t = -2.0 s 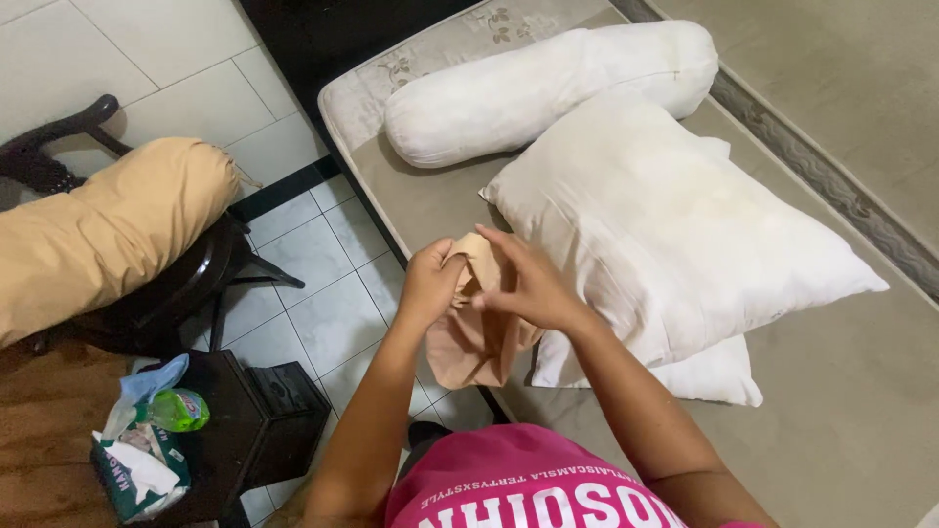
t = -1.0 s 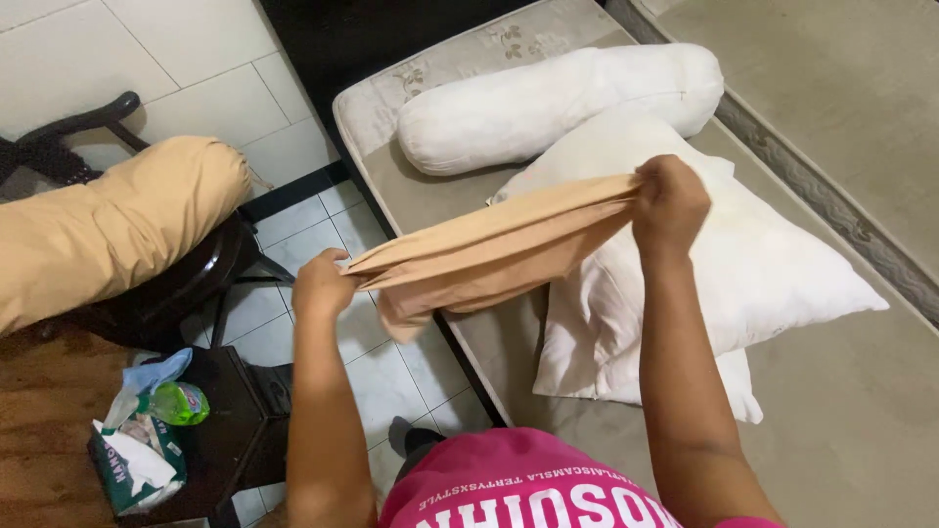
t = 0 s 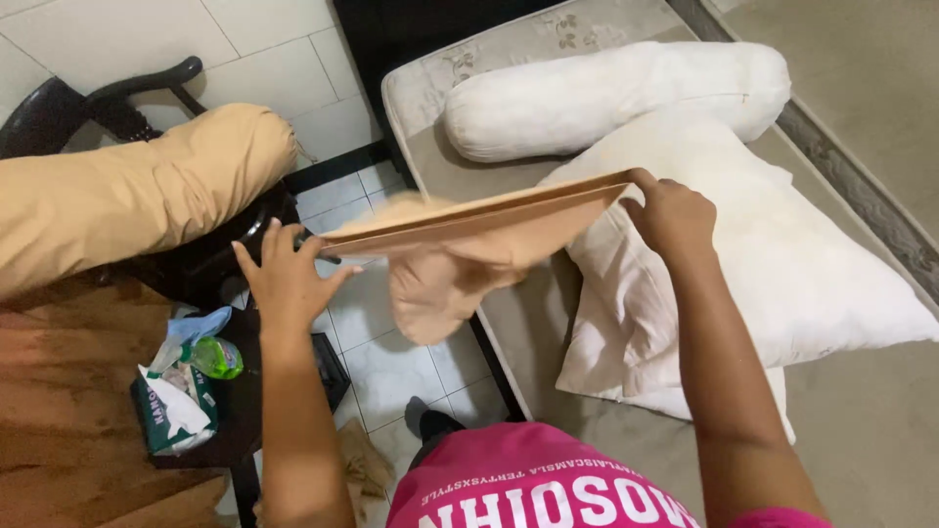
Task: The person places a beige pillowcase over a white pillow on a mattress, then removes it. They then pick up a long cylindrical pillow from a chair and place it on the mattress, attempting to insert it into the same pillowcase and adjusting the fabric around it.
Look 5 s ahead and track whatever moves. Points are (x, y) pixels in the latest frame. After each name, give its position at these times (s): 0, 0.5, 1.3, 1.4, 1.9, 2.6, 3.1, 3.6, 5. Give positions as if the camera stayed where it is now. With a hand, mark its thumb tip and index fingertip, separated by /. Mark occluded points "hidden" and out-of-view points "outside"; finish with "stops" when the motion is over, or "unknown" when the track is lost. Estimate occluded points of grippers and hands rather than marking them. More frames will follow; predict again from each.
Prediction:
beige pillowcase: (462, 249) (475, 328) (455, 299) (461, 297) (476, 235) (486, 233) (461, 308) (383, 348) (200, 475)
left hand: (359, 271)/(323, 247) (308, 276)/(331, 244) (360, 270)/(349, 260) (338, 244)/(340, 245) (317, 241)/(303, 214) (492, 274)/(475, 232) (405, 280)/(409, 259) (326, 378)/(316, 351) outside
right hand: (625, 202)/(637, 180) (673, 247)/(648, 210) (553, 255)/(555, 245) (575, 239)/(579, 248) (636, 195)/(632, 195) (468, 297)/(468, 266) (513, 263)/(511, 258) (420, 342)/(408, 340) (208, 479)/(206, 478)

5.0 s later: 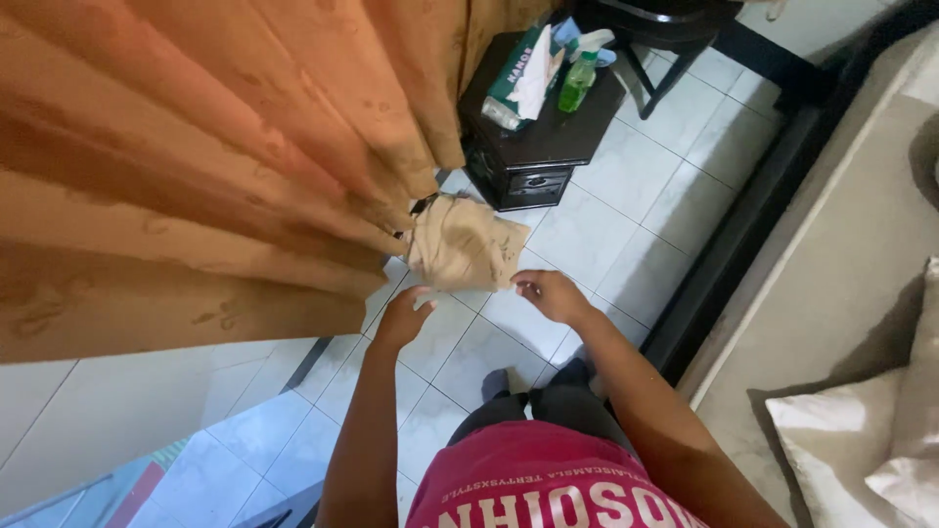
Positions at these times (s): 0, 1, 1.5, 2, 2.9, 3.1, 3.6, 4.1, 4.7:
left hand: (435, 303)/(428, 289) (686, 164)/(687, 143) outside outside outside outside outside outside outside
right hand: (521, 290)/(514, 284) (764, 150)/(755, 142) (757, 42)/(748, 35) outside outside outside outside outside outside

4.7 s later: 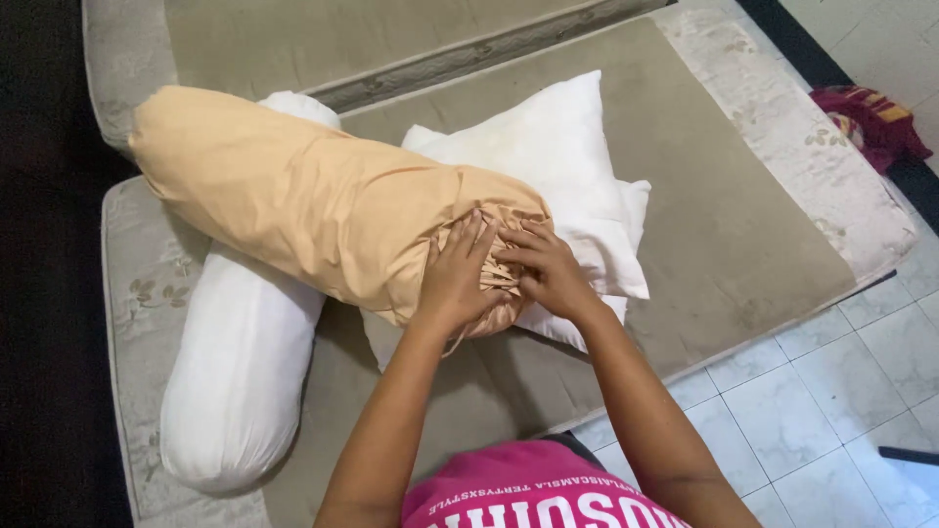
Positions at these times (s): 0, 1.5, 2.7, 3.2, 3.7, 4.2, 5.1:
long bolster pillow in beige drawstring cover: (337, 208) (372, 195) (357, 186) (362, 189) (364, 185) (360, 177) (356, 179)
left hand: (503, 301)/(493, 224) (510, 296)/(489, 221) (495, 258)/(498, 203) (503, 271)/(499, 209) (529, 270)/(526, 221) (525, 250)/(536, 228) (522, 257)/(533, 241)
right hand: (524, 275)/(498, 257) (520, 290)/(508, 262) (603, 244)/(604, 177) (532, 243)/(534, 236) (548, 224)/(554, 224) (549, 236)/(548, 223) (543, 248)/(536, 246)

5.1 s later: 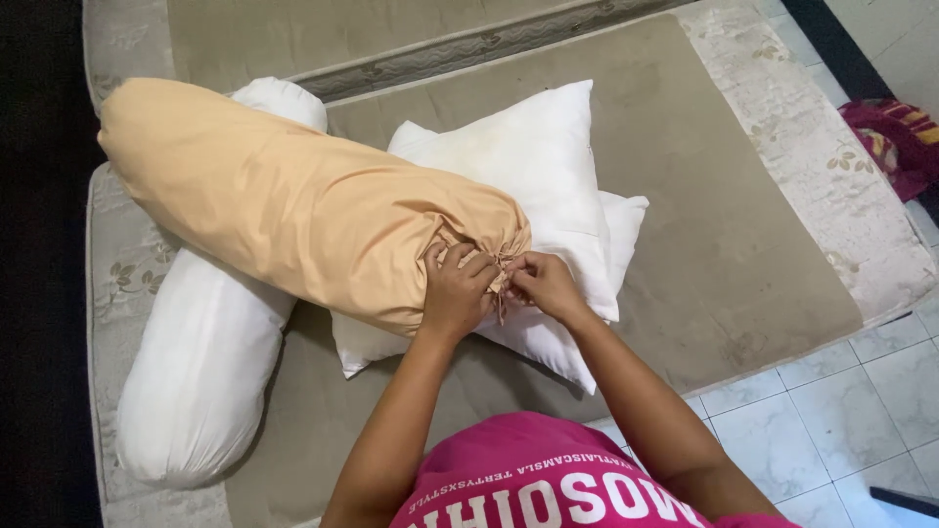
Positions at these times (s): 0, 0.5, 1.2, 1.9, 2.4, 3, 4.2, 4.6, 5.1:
left hand: (488, 287)/(499, 272) (487, 287)/(497, 262) (510, 274)/(504, 267) (508, 278)/(504, 271) (509, 278)/(504, 272) (508, 278)/(504, 273) (518, 281)/(513, 270) (508, 280)/(507, 271) (507, 280)/(506, 271)
right hand: (513, 278)/(507, 274) (515, 290)/(517, 286) (538, 276)/(539, 267) (517, 276)/(516, 270) (529, 278)/(529, 264) (518, 279)/(518, 271) (532, 265)/(525, 278) (579, 266)/(572, 264) (564, 246)/(581, 231)

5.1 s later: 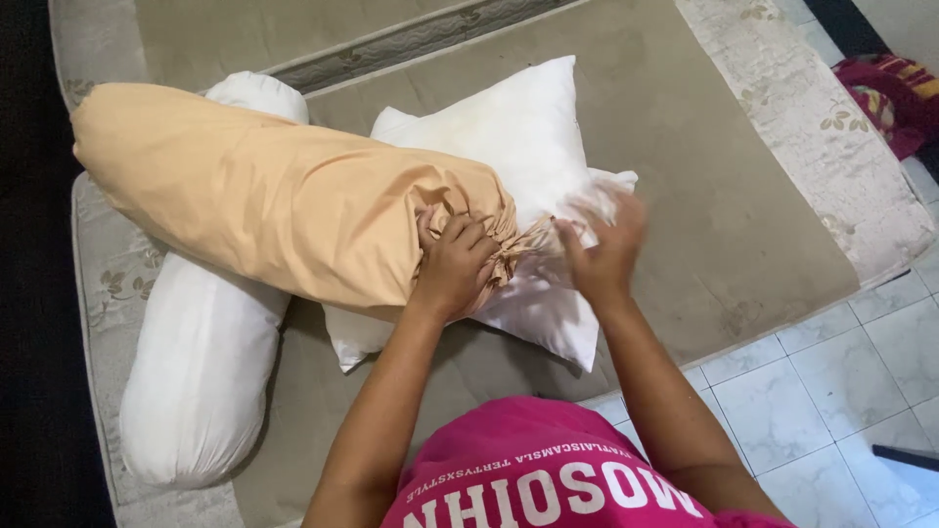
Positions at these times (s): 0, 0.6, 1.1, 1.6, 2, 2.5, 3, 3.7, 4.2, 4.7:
right hand: (552, 220)/(569, 204) (512, 261)/(507, 257) (508, 267)/(507, 261) (520, 251)/(521, 248) (520, 253)/(518, 254) (509, 261)/(509, 252) (512, 263)/(507, 255) (516, 259)/(517, 259) (507, 262)/(517, 262) (514, 254)/(514, 254)

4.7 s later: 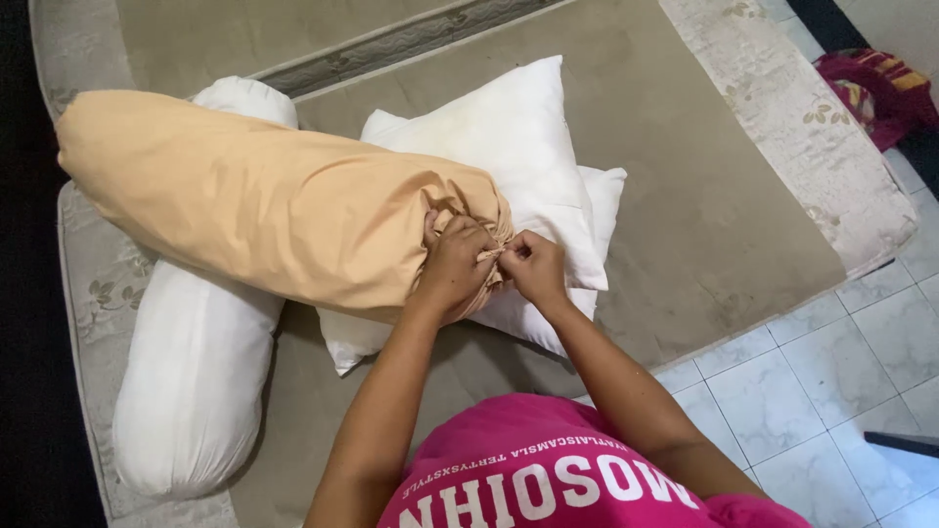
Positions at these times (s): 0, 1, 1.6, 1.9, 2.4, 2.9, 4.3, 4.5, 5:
long bolster pillow in beige drawstring cover: (283, 205) (285, 208) (283, 207) (290, 213) (291, 217) (290, 216) (275, 223) (265, 228) (278, 249)
left hand: (493, 258)/(492, 251) (493, 258)/(495, 251) (503, 270)/(506, 253) (510, 280)/(512, 274) (508, 287)/(500, 285) (501, 261)/(488, 278) (296, 327)/(278, 284) (337, 316)/(337, 272) (322, 317)/(293, 290)
right hand: (506, 256)/(506, 256) (506, 258)/(512, 259) (563, 245)/(562, 241) (548, 248)/(542, 244) (610, 219)/(600, 214) (576, 292)/(574, 229) (502, 187)/(511, 161) (511, 201)/(521, 190) (467, 265)/(424, 235)

